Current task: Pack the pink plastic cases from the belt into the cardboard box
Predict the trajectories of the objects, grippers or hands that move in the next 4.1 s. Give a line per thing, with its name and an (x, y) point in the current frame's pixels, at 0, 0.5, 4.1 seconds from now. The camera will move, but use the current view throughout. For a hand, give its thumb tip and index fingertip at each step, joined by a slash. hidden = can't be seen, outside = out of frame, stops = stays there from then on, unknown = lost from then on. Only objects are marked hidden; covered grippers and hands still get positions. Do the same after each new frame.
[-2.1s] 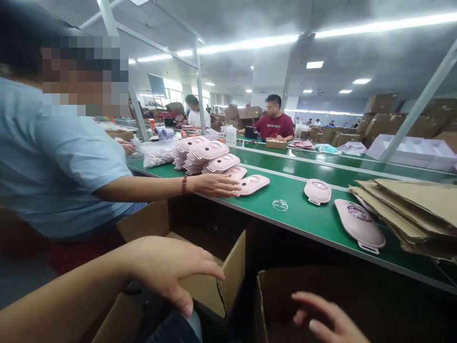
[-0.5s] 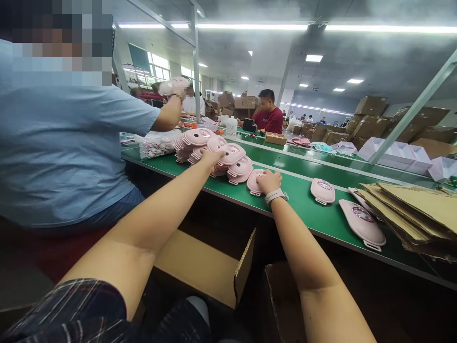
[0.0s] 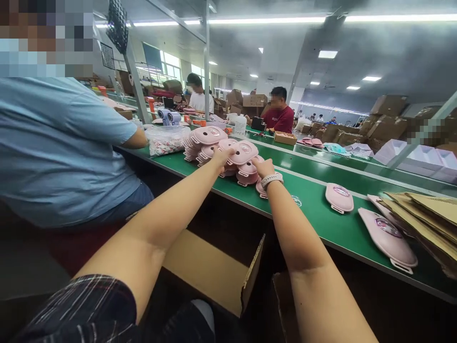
pink oval plastic case: (240, 152) (256, 159) (294, 306)
right hand: (251, 159)/(263, 161) (257, 153)/(259, 158) outside

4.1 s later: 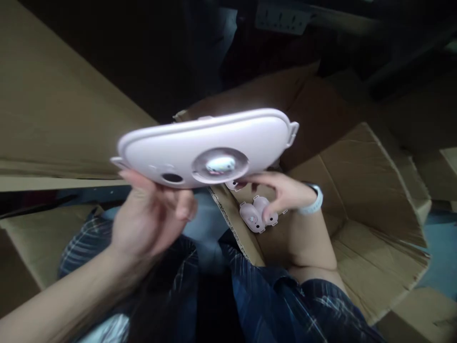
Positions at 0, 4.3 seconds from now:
pink oval plastic case: (206, 151) (284, 190)
left hand: (121, 168)/(195, 170) (102, 252)/(105, 220)
right hand: (260, 202)/(246, 175) (288, 185)/(287, 181)

